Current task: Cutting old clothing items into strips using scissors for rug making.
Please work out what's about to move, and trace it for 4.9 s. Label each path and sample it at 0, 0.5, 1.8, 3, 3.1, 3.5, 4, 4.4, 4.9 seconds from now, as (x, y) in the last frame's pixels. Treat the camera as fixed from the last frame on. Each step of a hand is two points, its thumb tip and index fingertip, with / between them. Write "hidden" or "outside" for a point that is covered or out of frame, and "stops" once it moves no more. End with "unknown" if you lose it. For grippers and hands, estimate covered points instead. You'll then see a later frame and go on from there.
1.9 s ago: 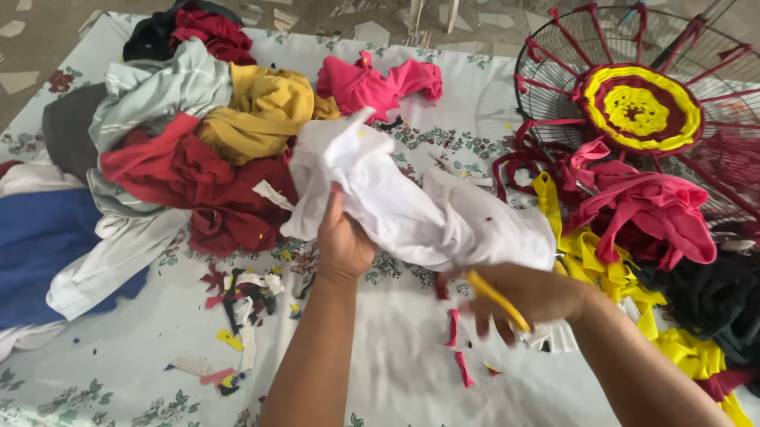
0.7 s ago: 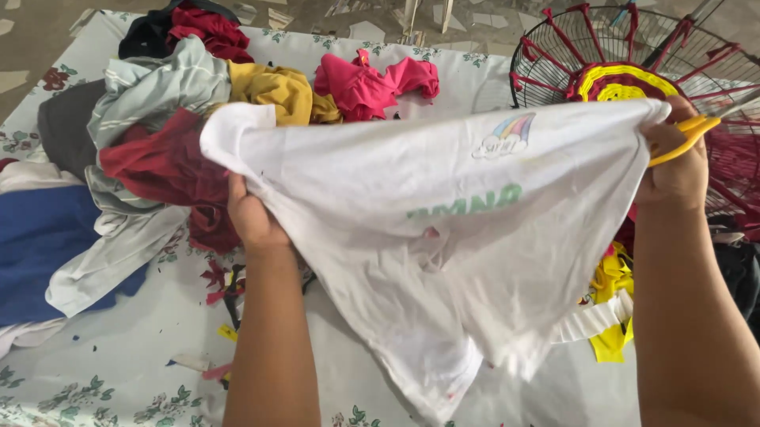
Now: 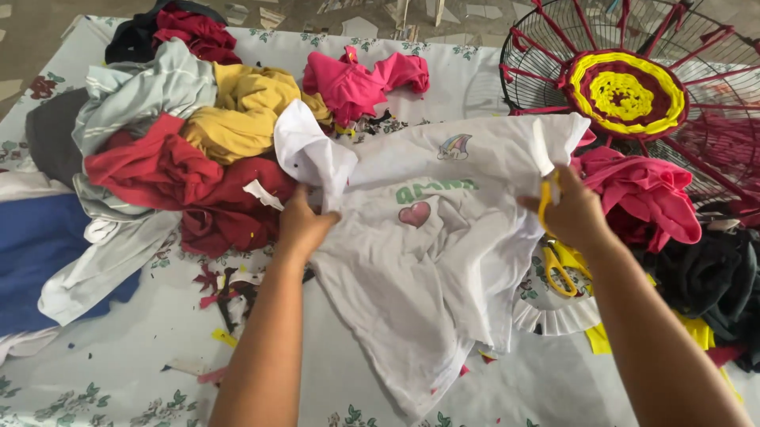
white printed T-shirt: (427, 231) (433, 239) (425, 252) (419, 211) (418, 216) (422, 211) (431, 200) (430, 221) (429, 223)
yellow-handled scissors: (546, 184) (646, 224) (557, 135) (548, 246) (556, 243) (580, 227) (545, 249) (535, 284) (570, 161)
left hand: (341, 217)/(317, 187) (284, 204)/(288, 217) (303, 205)/(298, 202) (274, 223)/(264, 211) (275, 222)/(266, 213) (276, 241)/(276, 216) (275, 234)/(272, 213) (246, 218)/(222, 195) (328, 258)/(312, 210)
right hand: (516, 205)/(546, 179) (615, 233)/(619, 208) (534, 159)/(548, 142) (553, 255)/(551, 232) (562, 254)/(562, 228) (572, 244)/(587, 220) (550, 261)/(550, 235) (523, 301)/(516, 266) (541, 164)/(558, 158)

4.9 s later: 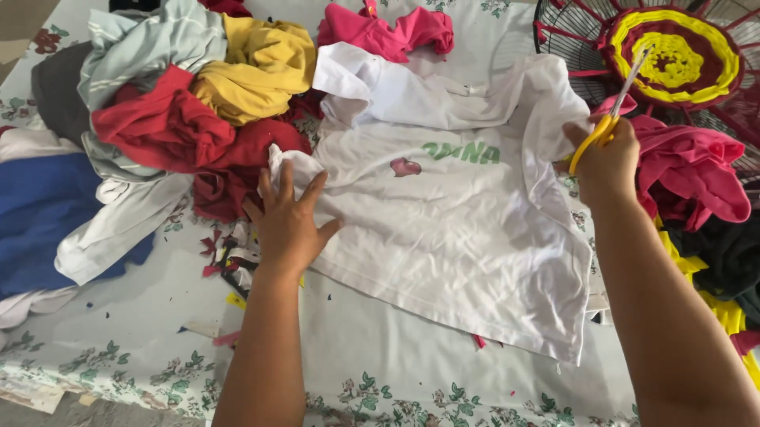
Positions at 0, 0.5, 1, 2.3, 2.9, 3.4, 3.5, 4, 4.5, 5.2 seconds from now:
white printed T-shirt: (445, 190) (450, 197) (433, 222) (440, 237) (472, 161) (461, 184) (452, 185) (366, 52) (323, 39) (323, 39)
yellow-handled scissors: (606, 123) (733, 170) (591, 181) (494, 207) (548, 153) (536, 178) (532, 170) (422, 36) (390, 66) (659, 199)
gray striped garment: (148, 47) (148, 47) (148, 47) (148, 47) (148, 47) (148, 47) (148, 47) (202, 81) (148, 62) (497, 118)
left hand: (339, 224)/(323, 174) (254, 187)/(249, 177) (295, 191)/(281, 192) (403, 178)/(399, 156) (470, 202)/(463, 135) (427, 176)/(414, 142) (326, 114)/(317, 99) (283, 129)/(255, 104) (304, 98)/(267, 75) (363, 169)/(396, 151)
right hand: (571, 126)/(591, 120) (724, 152)/(723, 137) (571, 205)/(594, 187) (471, 249)/(486, 183) (513, 143)/(507, 135) (484, 196)/(501, 167) (494, 185)/(486, 163) (375, 36)/outside (349, 51)/(383, 13) (598, 158)/(594, 122)

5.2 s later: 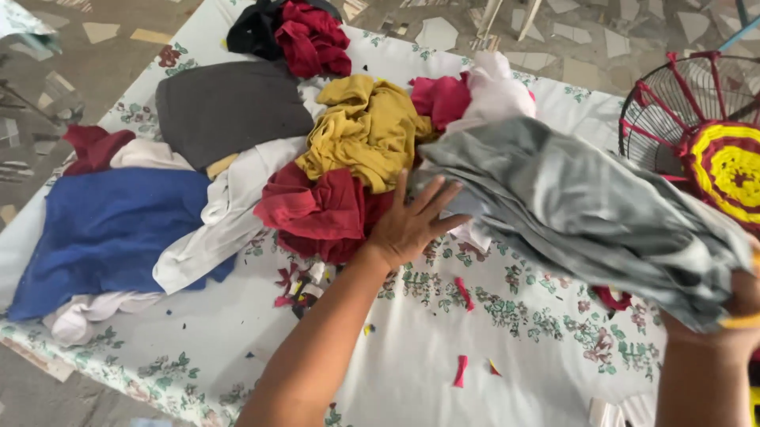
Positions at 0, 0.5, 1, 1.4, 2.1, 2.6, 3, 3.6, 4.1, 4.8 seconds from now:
white printed T-shirt: (493, 97) (526, 149) (420, 115) (384, 98) (440, 110) stops
yellow-handled scissors: (742, 320) (672, 312) (691, 323) (667, 299) (730, 305) (624, 300) outside (750, 306) (624, 280) (631, 294)
gray striped garment: (588, 208) (573, 312) (556, 303) (547, 303) (576, 279) (524, 268) (575, 258) (572, 250) (512, 201) (535, 211)
mustard yellow garment: (362, 130) (362, 130) (356, 129) (296, 137) (357, 132) stops
red garment: (318, 211) (318, 211) (318, 198) (260, 217) (329, 218) stops
bright pink garment: (439, 98) (439, 98) (460, 69) (390, 65) (438, 64) stops
left hand: (429, 216)/(471, 210) (514, 226)/(538, 163) (385, 163)/(393, 130) (347, 155)/(349, 119) (464, 189)/(476, 166) (502, 330)/(501, 259) (445, 157)/(430, 130) (498, 233)/(492, 246) (449, 249)/(449, 250) (571, 293)/(557, 296)
right hand: (682, 265)/(680, 227) (642, 326)/(631, 300) (662, 344)/(666, 311) (633, 311)/(668, 292) (677, 293)/(701, 297) (617, 320)/(621, 298) (713, 303)/(735, 282) (698, 293)/(719, 282) (585, 294)/(618, 282) (587, 292)/(613, 280)

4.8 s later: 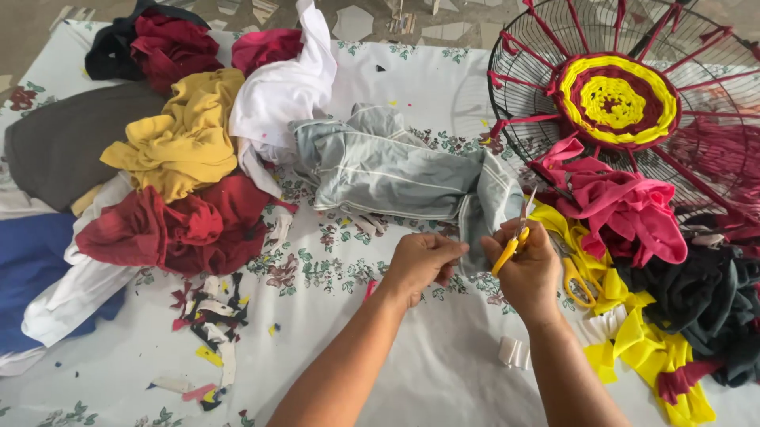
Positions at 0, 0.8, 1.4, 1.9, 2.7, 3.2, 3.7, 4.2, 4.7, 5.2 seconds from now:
yellow-handled scissors: (519, 237) (499, 264) (510, 219) (460, 301) (450, 301) (445, 297) stops
gray striped garment: (410, 176) (398, 178) (384, 170) (374, 164) (387, 159) stops
left hand: (466, 247)/(459, 252) (412, 234)/(418, 234) (419, 242)/(433, 238) (402, 226)/(395, 193) (400, 233)/(398, 208) (417, 242)/(415, 221) (408, 234)/(408, 223) (409, 230)/(395, 224) (413, 238)/(398, 219) (424, 246)/(405, 227)
right hand: (483, 244)/(504, 228) (471, 266)/(480, 236) (486, 239)/(487, 192) (439, 334)/(439, 276) (435, 332)/(446, 274) (432, 311)/(426, 305) (434, 310)/(433, 310) (430, 306)/(431, 316) (436, 308)/(438, 318) (431, 313)/(433, 309)

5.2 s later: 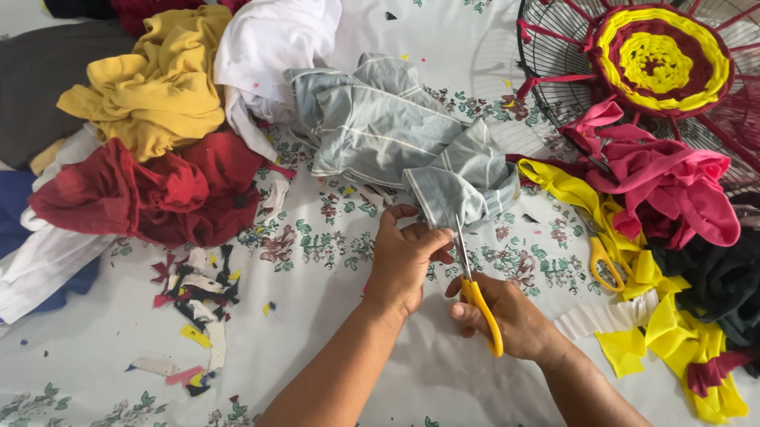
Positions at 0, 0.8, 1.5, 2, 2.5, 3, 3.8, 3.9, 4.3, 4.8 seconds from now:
yellow-handled scissors: (470, 287) (467, 282) (484, 294) (484, 297) (482, 294) (475, 281) stops
left hand: (443, 235)/(421, 212) (446, 239)/(423, 209) (417, 207)/(410, 205) (425, 214)/(427, 215) (444, 224)/(443, 211) (457, 247)/(463, 210) (454, 247)/(457, 203) (455, 252)/(462, 205) (462, 256)/(441, 195) (459, 254)/(435, 190)
right hand: (451, 310)/(451, 303) (444, 302)/(457, 305) (476, 318)/(470, 319) (473, 327)/(465, 321) (474, 321)/(464, 317) (453, 314)/(457, 289) (459, 309)/(462, 300) (459, 307)/(462, 298) (461, 311)/(460, 295) (464, 310)/(464, 299)

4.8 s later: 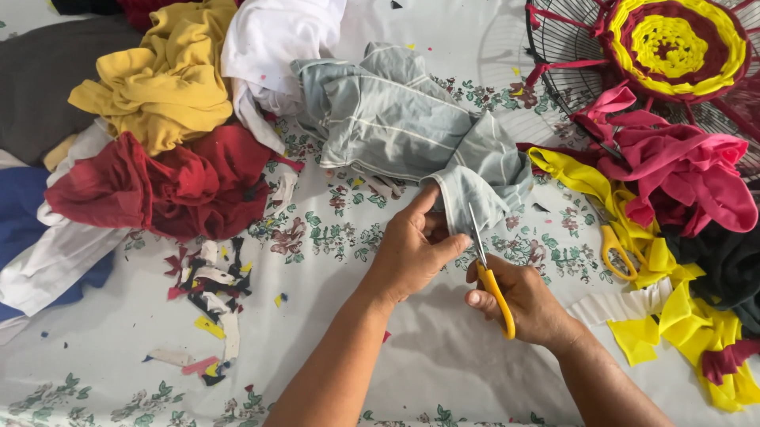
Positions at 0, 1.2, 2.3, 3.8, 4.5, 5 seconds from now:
yellow-handled scissors: (486, 272) (475, 262) stops
left hand: (465, 243)/(441, 179) (455, 223)/(426, 166) (463, 239)/(441, 173) (461, 234)/(455, 189) (456, 218)/(451, 198) (457, 226)/(453, 200)
right hand: (470, 300)/(470, 289) (461, 283)/(468, 286) (461, 276)/(467, 281) (459, 280)/(465, 282) stops

